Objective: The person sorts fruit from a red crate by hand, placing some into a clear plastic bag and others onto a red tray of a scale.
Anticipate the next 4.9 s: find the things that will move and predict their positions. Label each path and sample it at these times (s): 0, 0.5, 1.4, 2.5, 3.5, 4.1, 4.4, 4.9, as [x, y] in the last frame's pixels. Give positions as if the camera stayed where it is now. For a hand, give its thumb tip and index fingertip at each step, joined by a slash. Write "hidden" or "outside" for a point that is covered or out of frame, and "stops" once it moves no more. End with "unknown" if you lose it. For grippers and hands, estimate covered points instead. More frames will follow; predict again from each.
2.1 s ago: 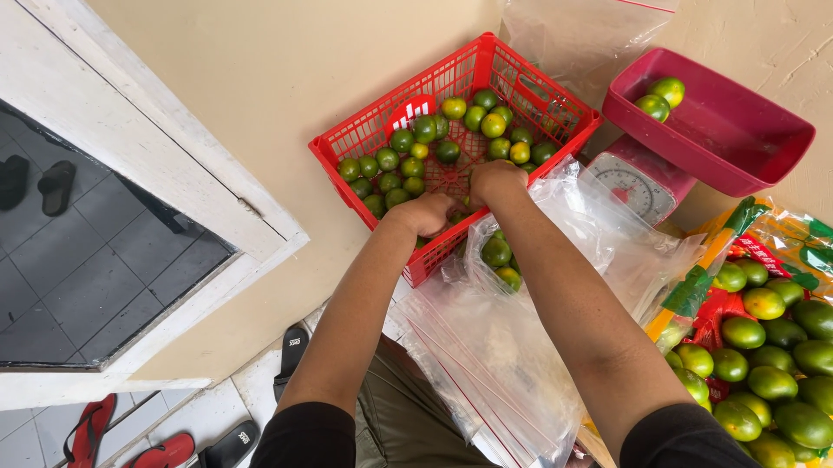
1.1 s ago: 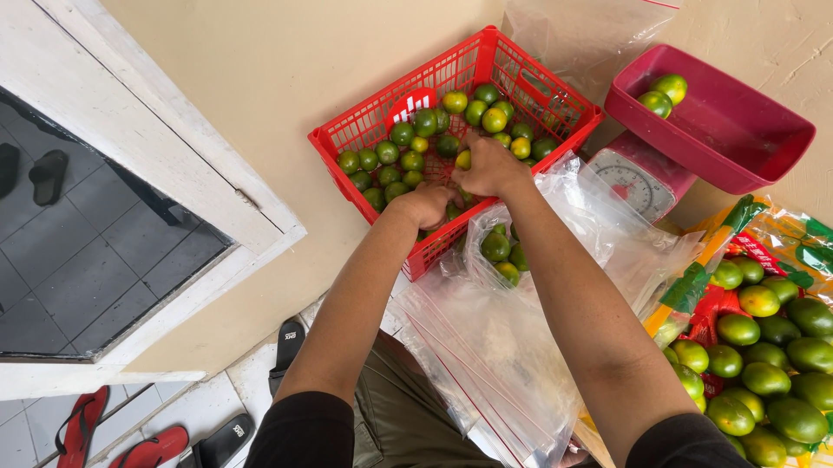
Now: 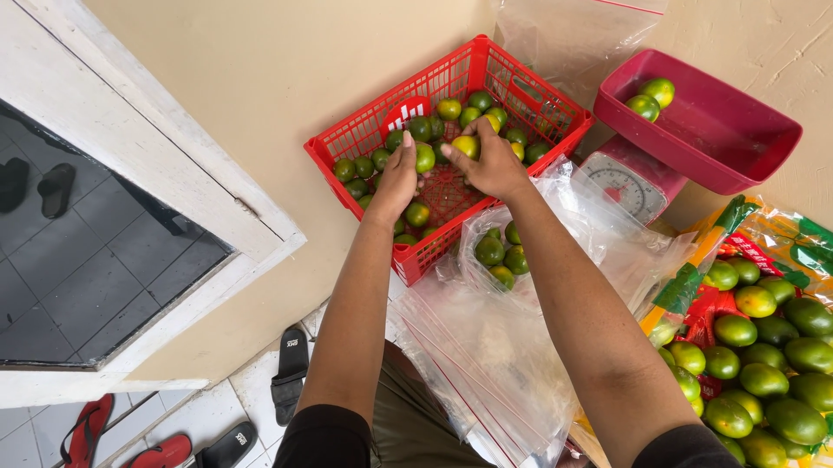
yellow-green citrus fruit: [465, 148] [444, 210] hidden hidden hidden hidden hidden hidden
yellow-orange citrus fruit: hidden hidden [460, 213] [450, 154] [455, 152] [455, 149] [455, 148] [452, 155]
light green citrus fruit: [422, 156] [437, 175] [426, 172] [421, 157] [418, 155] [422, 153] [420, 159] [465, 196]
left hand: [405, 138]/[422, 145] [443, 162]/[444, 165] [419, 161]/[434, 155] [408, 139]/[426, 147] [419, 145]/[422, 138] [424, 152]/[423, 135] [418, 154]/[426, 138] [428, 215]/[429, 194]
right hand: [443, 151]/[462, 140] [463, 177]/[451, 166] [475, 211]/[471, 208] [442, 164]/[440, 142] [443, 160]/[444, 137] [446, 163]/[453, 131] [449, 154]/[453, 133] [446, 155]/[448, 140]

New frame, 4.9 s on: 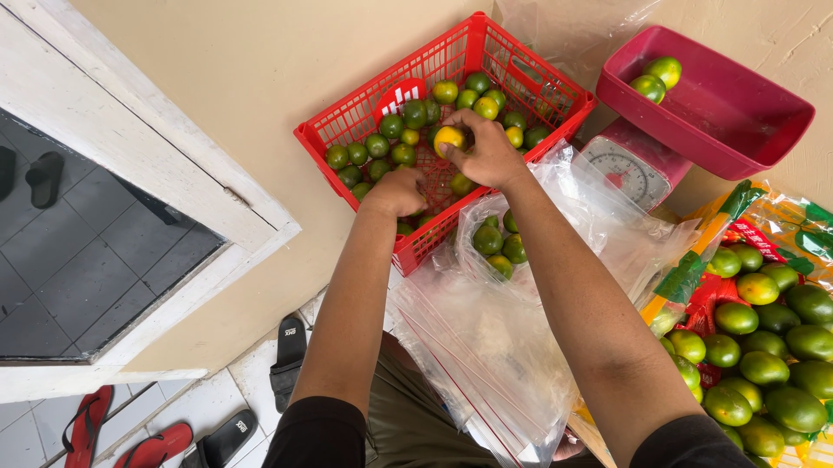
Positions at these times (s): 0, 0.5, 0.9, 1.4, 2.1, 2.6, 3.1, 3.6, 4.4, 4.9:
yellow-orange citrus fruit: [449, 140] [452, 144] [457, 133] [452, 138] [454, 137] [454, 135] [450, 175] [416, 196] stops
green citrus fruit with a yellow patch: [418, 202] [423, 202] [419, 141] [422, 141] [422, 140] [418, 138] [397, 138] [384, 138] [389, 134] [410, 132]
olive-green citrus fruit: hidden hidden hidden hidden hidden hidden hidden hidden [426, 152] [439, 125]
left hand: [425, 203]/[425, 181] [429, 213]/[420, 194] [401, 127]/[414, 129] [420, 123]/[421, 134] [429, 158]/[428, 119] [422, 139]/[416, 118] [402, 136]/[398, 120] [384, 131]/[389, 119] [388, 126]/[391, 117] [399, 124]/[406, 106]
right hand: [443, 140]/[445, 124] [453, 131]/[443, 130] [464, 119]/[449, 116] [461, 119]/[444, 118] [460, 120]/[444, 117] [460, 120]/[444, 116] [456, 178]/[444, 163] [447, 219]/[439, 213] [417, 159]/[426, 147] [453, 95]/[432, 102]

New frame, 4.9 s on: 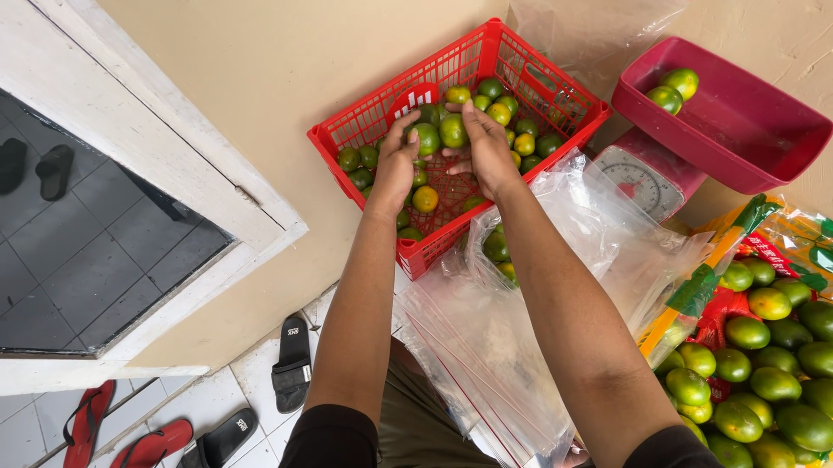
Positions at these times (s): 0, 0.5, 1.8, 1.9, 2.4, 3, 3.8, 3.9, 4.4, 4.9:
green citrus fruit with a yellow patch: [423, 138] [420, 137] [407, 144] [410, 147] [421, 146] [440, 133] [608, 85] [655, 76] [707, 108] [690, 110]
olive-green citrus fruit: [453, 131] [451, 127] [447, 169] [449, 186] [459, 194] stops
left hand: [412, 129]/[419, 111] [407, 125]/[422, 110] [406, 136]/[403, 132] [407, 138]/[409, 135] [425, 129]/[415, 133] [425, 128]/[435, 117] [595, 112]/[593, 75] [645, 113]/[644, 61] [692, 142]/[694, 113] [698, 139]/[694, 123]
right hand: [467, 101]/[445, 107] [445, 121]/[449, 108] [444, 178]/[449, 161] [447, 187]/[448, 171] [446, 152]/[434, 142] [437, 122]/[440, 114] [606, 80]/[614, 70] [656, 67]/[660, 59] [715, 98]/[729, 93] [722, 99]/[720, 95]

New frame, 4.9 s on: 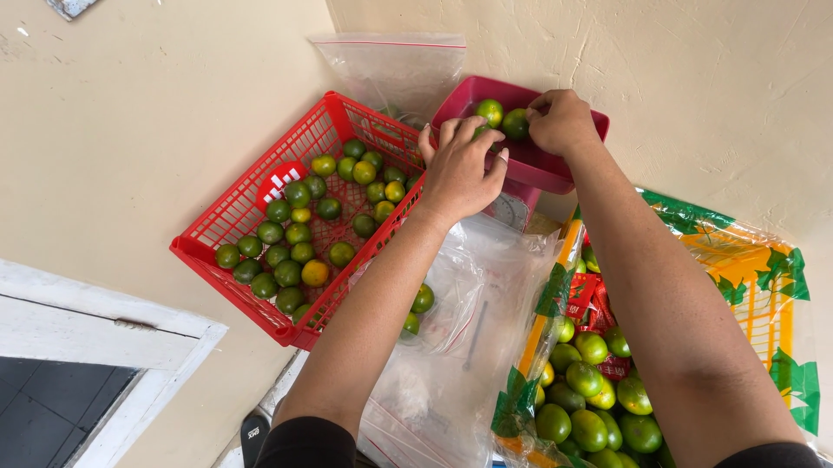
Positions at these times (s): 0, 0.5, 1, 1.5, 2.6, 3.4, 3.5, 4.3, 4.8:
yellow-orange citrus fruit: [315, 273] [315, 273] [315, 273] [329, 281] [321, 215] [318, 211] stops
left hand: [504, 156]/[502, 142] [460, 171]/[466, 156] [310, 256]/[306, 242] [307, 287]/[302, 257] [276, 210]/[312, 229] [285, 212]/[291, 205] [276, 211]/[288, 206] [293, 215]/[293, 201] [285, 215]/[289, 201]
right hand: [535, 110]/[534, 105] [512, 73]/[508, 76] [329, 214]/[322, 208] [343, 284]/[337, 265] [324, 179]/[326, 207] [307, 211]/[314, 191] [309, 211]/[323, 188] [315, 201]/[318, 190] [307, 218]/[327, 187]

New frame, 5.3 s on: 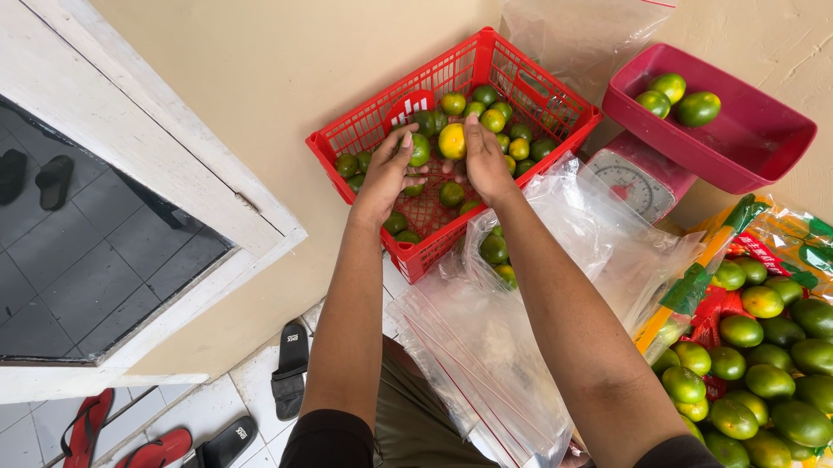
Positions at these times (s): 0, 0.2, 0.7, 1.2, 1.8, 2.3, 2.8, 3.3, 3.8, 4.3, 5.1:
yellow-orange citrus fruit: [453, 140] [450, 144] [452, 144] [441, 168] stops
green citrus fruit: [416, 149] [416, 149] [414, 151] [417, 183] hidden hidden hidden hidden hidden hidden hidden
bright green citrus fruit: hidden hidden hidden hidden hidden hidden hidden hidden hidden [429, 148] [441, 134]
left hand: [407, 134]/[418, 125] [407, 134]/[419, 124] [409, 135]/[415, 129] [423, 188]/[415, 183] [425, 192]/[420, 183] [425, 206]/[420, 196] [402, 215]/[398, 176] [415, 208]/[413, 177] [431, 220]/[424, 190] [438, 194]/[415, 171] [397, 135]/[415, 120]
right hand: [474, 115]/[443, 132] [473, 115]/[442, 147] [435, 132]/[447, 139] [463, 194]/[461, 163] [462, 210]/[453, 176] [455, 194]/[449, 169] [441, 200]/[410, 165] [446, 195]/[423, 170] [447, 198]/[425, 176] [443, 124]/[427, 128] [432, 126]/[430, 120]

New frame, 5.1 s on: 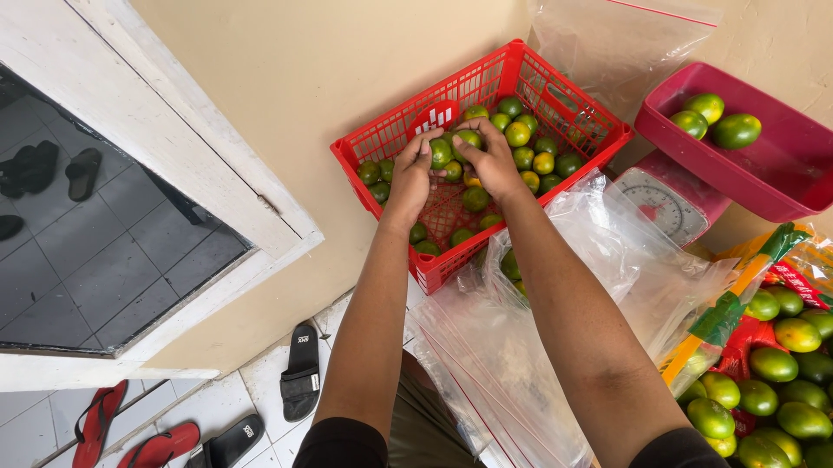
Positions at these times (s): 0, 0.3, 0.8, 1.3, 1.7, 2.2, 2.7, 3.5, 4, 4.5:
bright green citrus fruit: [466, 144] [459, 144] [456, 148] [458, 148] [458, 144] [464, 140] [462, 142] [454, 151] [469, 143] [570, 119]
left hand: [422, 143]/[440, 129] [425, 142]/[431, 123] [414, 137]/[431, 128] [413, 137]/[433, 133] [415, 132]/[438, 129] [437, 142]/[438, 124] [436, 145]/[437, 129] [445, 213]/[428, 187] [478, 173]/[461, 133] [573, 151]/[562, 103]
right hand: [457, 136]/[455, 129] [451, 141]/[451, 124] [444, 148]/[445, 132] [460, 132]/[445, 129] [452, 138]/[454, 128] [454, 133]/[460, 124] [452, 139]/[455, 126] [449, 145]/[453, 138] [463, 140]/[473, 127] [567, 116]/[579, 99]

